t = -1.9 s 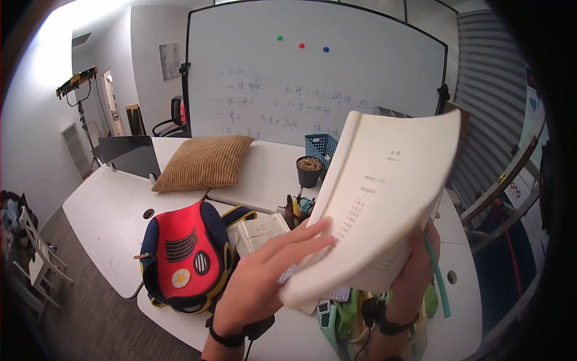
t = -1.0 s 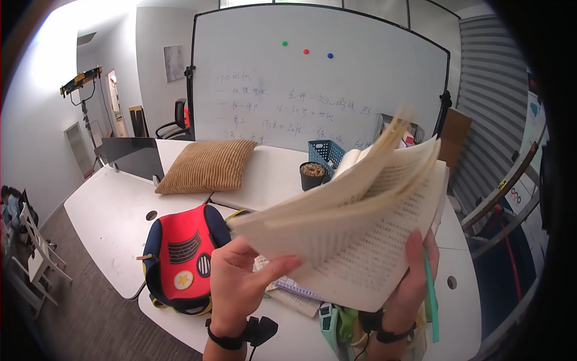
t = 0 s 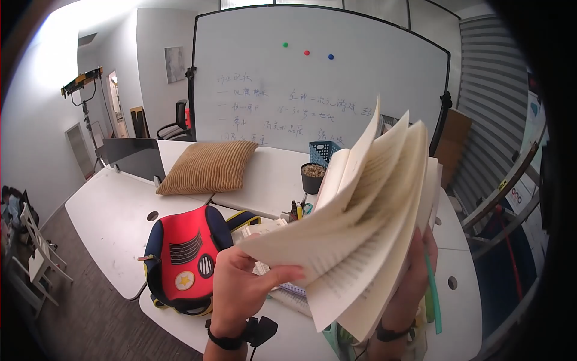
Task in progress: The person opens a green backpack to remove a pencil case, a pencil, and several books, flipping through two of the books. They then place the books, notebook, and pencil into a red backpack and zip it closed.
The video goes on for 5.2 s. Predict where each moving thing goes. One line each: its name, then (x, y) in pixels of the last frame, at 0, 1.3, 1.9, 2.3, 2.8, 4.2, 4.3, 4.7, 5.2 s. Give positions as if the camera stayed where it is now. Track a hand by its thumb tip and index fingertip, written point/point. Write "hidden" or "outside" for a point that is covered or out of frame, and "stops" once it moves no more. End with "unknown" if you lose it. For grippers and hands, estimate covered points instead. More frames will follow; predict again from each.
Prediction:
orange and blue paperback book: (352, 221) (341, 226) (366, 230) (346, 209) (360, 224) (350, 207) (351, 205) (355, 186) (347, 196)
teal green pencil: (434, 292) (429, 303) (430, 306) (429, 304) (431, 301) (432, 309) (428, 314) (436, 318) (442, 303)
left hand: (300, 272)/(291, 242) (257, 226)/(236, 204) (338, 308)/(343, 231) (314, 269)/(303, 237) (316, 283)/(309, 223) (309, 243)/(312, 241) (309, 246)/(311, 248) (313, 258)/(315, 242) (292, 229)/(303, 214)
right hand: (413, 229)/(405, 212) (407, 238)/(398, 215) (415, 239)/(406, 216) (422, 236)/(416, 211) (423, 236)/(412, 214) (434, 241)/(425, 216) (433, 244)/(427, 219) (442, 254)/(436, 228) (427, 234)/(410, 215)

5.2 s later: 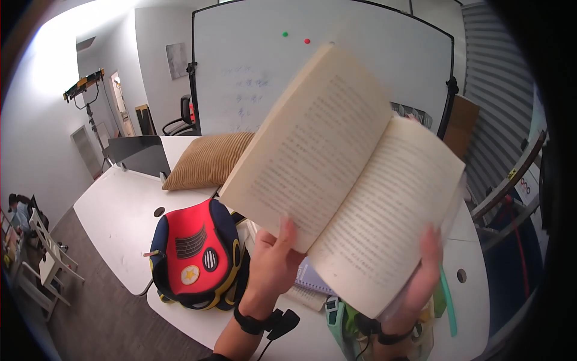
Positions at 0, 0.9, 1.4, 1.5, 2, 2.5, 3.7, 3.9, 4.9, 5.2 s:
orange and blue paperback book: (347, 185) (281, 171) (274, 174) (272, 174) (268, 164) (256, 172) (292, 176) (281, 166) stops
teal green pencil: (449, 302) (400, 319) (357, 320) (356, 320) (346, 316) (416, 272) (410, 290) (439, 293) (350, 317) (349, 312)
left hand: (290, 221)/(302, 205) (221, 240)/(224, 225) (224, 248)/(223, 228) (224, 249)/(224, 232) (223, 261)/(219, 243) (207, 234)/(210, 226) (241, 218)/(241, 205) (230, 227)/(230, 215) (246, 247)/(247, 238) (247, 248)/(242, 235)
right hand: (434, 226)/(416, 204) (388, 283)/(352, 261) (323, 294)/(319, 283) (321, 296)/(315, 283) (316, 295)/(311, 280) (426, 211)/(411, 209) (401, 226)/(411, 248) (449, 229)/(433, 240) (317, 297)/(319, 288) (318, 291)/(319, 284)

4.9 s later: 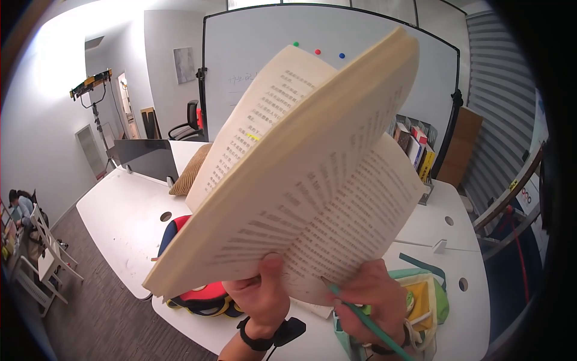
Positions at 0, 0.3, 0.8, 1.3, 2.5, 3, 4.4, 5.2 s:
orange and blue paperback book: (302, 180) (302, 181) (303, 179) (305, 175) (259, 322) (252, 319) (262, 324) (292, 348)
teal green pencil: (366, 320) (365, 317) (388, 312) (403, 305) (374, 331) (328, 318) (383, 279) (381, 283)
left hand: (270, 256)/(270, 248) (272, 257)/(266, 245) (269, 256)/(267, 248) (263, 256)/(266, 251) (239, 347)/(238, 347) (244, 347)/(239, 341) (255, 348)/(252, 340) outside/(298, 357)
right hand: (335, 304)/(339, 295) (336, 298)/(339, 291) (363, 291)/(368, 280) (390, 284)/(394, 262) (338, 337)/(335, 323) (320, 304)/(316, 294) (375, 263)/(367, 263) (371, 266)/(364, 266)

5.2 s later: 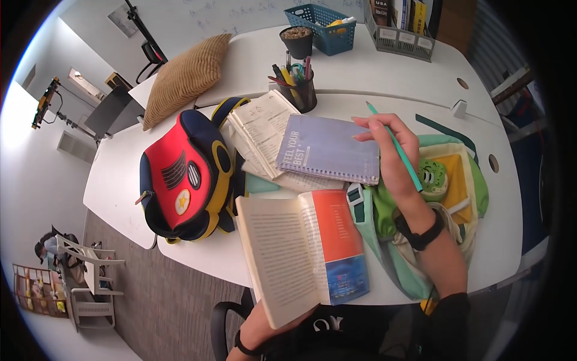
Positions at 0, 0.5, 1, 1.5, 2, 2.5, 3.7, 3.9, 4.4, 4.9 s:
orange and blue paperback book: (302, 255) (309, 243) (315, 247) (314, 245) (308, 245) (304, 246) (306, 246) (307, 245) (301, 253) (302, 250)
teal green pencil: (395, 146) (394, 147) (396, 147) (397, 147) (362, 189) (360, 203) (355, 205) stops
left hand: (307, 299)/(310, 267) (315, 299)/(331, 256) (355, 302)/(345, 257) (341, 293)/(345, 257) (322, 298)/(316, 255) (323, 296)/(305, 250) (321, 293)/(290, 250) (305, 285)/(288, 249) (271, 265)/(260, 240) (271, 266)/(260, 241)
right hand: (374, 121)/(365, 123) (374, 121)/(365, 124) (375, 121)/(365, 124) (376, 120)/(367, 122) (336, 178)/(350, 176) (323, 216)/(337, 203) (312, 211)/(328, 210) (312, 211)/(328, 210) (315, 208)/(327, 213) (327, 208)/(327, 211)

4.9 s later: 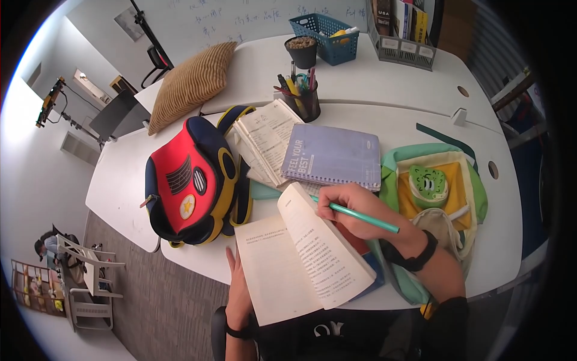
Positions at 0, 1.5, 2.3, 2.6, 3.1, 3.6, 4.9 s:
orange and blue paperback book: (305, 255) (309, 265) (323, 265) (327, 262) (312, 257) (312, 257) (306, 256)
teal green pencil: (355, 214) (349, 212) (340, 223) (340, 226) (336, 238) (343, 228) (342, 225)
left hand: (274, 272)/(263, 247) (259, 265)/(252, 247) (295, 273)/(301, 269) (312, 270)/(311, 262) (263, 264)/(266, 272) (276, 269)/(292, 258) (323, 314)/(315, 273)
right hand: (329, 214)/(329, 217) (329, 212)/(327, 218) (324, 226)/(321, 221) (324, 228)/(319, 222) (320, 247)/(321, 238) (323, 239)/(321, 228) (316, 238)/(318, 227)

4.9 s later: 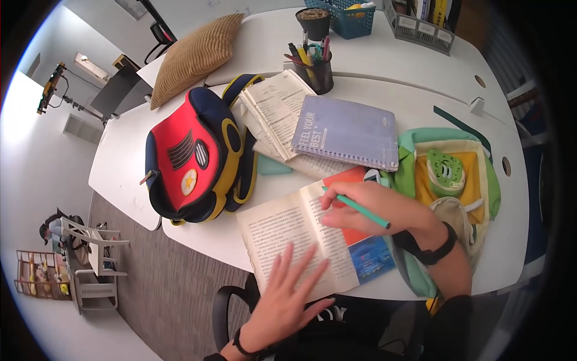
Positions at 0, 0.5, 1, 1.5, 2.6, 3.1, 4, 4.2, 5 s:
orange and blue paperback book: (316, 239) (313, 243) (314, 242) (315, 246) (307, 246) (269, 266) (291, 261) (296, 264) (338, 117)
teal green pencil: (357, 208) (353, 196) (348, 200) (363, 181) (380, 167) (382, 167) (390, 166) (396, 163) (452, 144)
left hand: (330, 302)/(325, 258) (338, 297)/(344, 258) (339, 296)/(345, 258) (330, 300)/(337, 263) (309, 292)/(251, 274) (246, 294)/(220, 273) (266, 289)/(269, 278) (266, 289)/(262, 275) (302, 275)/(280, 240)
right hand: (328, 221)/(330, 208) (337, 203)/(331, 193) (335, 207)/(332, 198) (341, 180)/(339, 172) (354, 160)/(350, 154) (354, 158)/(350, 153) (361, 157)/(356, 151) (368, 152)/(363, 147) (427, 122)/(418, 108)

